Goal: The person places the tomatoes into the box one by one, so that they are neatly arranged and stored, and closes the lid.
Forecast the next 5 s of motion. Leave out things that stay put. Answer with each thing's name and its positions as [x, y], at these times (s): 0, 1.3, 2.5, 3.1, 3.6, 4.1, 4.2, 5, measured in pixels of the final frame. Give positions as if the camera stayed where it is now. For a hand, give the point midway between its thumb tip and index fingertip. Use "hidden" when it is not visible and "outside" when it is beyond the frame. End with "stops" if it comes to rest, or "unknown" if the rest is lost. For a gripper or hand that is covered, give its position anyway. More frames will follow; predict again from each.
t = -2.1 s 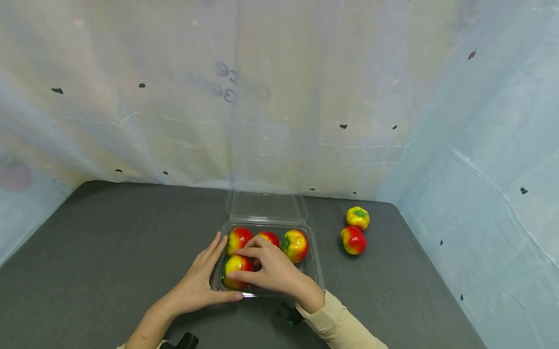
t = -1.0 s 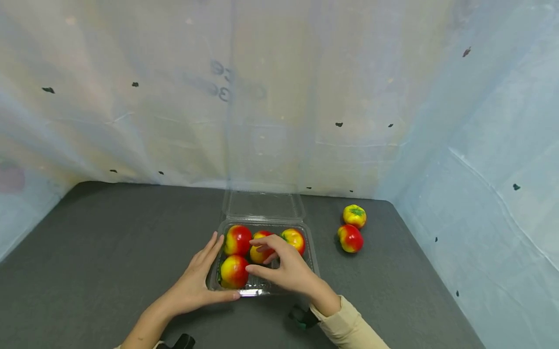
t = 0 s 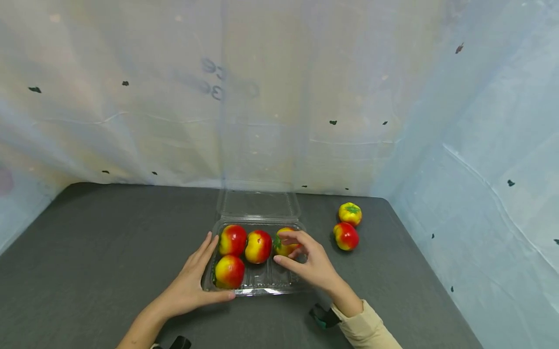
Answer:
right hand: [274, 249] [299, 245] [321, 236] [328, 238] [340, 236] [341, 236] [341, 236] [330, 232]

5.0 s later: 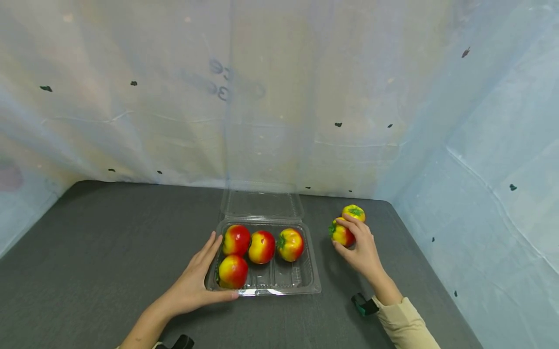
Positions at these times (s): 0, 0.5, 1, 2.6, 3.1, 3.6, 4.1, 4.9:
red and yellow tomato: [343, 233] [331, 232] [319, 238] [279, 262] [272, 267] [267, 269] stops
right hand: [333, 233] [321, 234] [308, 240] [270, 265] [263, 269] [254, 269] [250, 269] [255, 268]

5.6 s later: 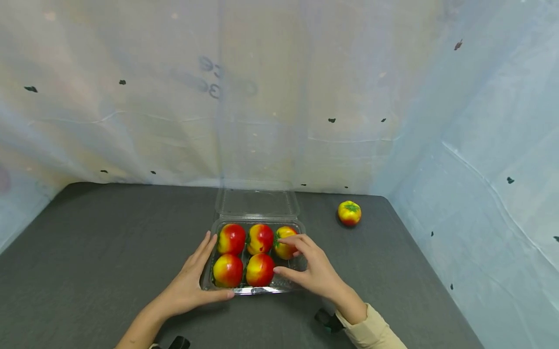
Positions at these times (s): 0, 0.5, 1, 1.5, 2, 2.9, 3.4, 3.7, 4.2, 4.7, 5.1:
right hand: [274, 258] [287, 250] [296, 245] [302, 243] [307, 240] [319, 237] [328, 232] [333, 228] [344, 221] [349, 215] [350, 211]

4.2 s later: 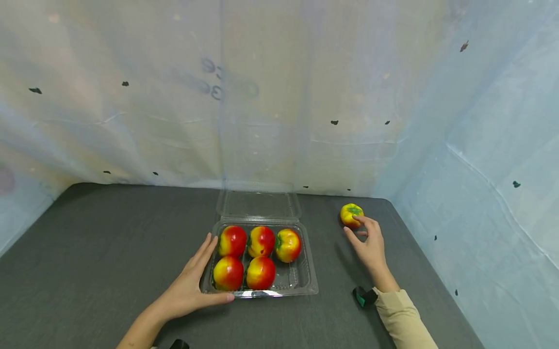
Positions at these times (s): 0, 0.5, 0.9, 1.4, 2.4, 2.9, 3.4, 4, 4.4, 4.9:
red and yellow tomato: [351, 215] [351, 215] [352, 215] [352, 215] [348, 219] [345, 221] [335, 222] [320, 231] [312, 238] [305, 251]
right hand: [347, 223] [352, 218] [353, 214] [352, 214] [347, 218] [344, 219] [335, 223] [321, 233] [312, 240] [305, 251]

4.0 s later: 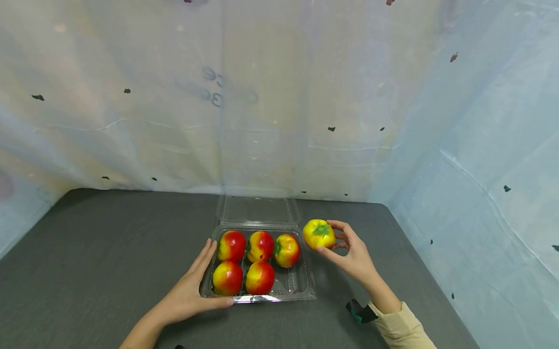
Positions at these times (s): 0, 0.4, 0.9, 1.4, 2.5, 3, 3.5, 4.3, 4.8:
red and yellow tomato: [319, 235] [311, 242] [304, 255] [299, 264] [292, 274] [291, 277] [290, 277] stops
right hand: [320, 237] [311, 244] [304, 255] [298, 263] [288, 272] [284, 274] [284, 274] [299, 229] [299, 215]

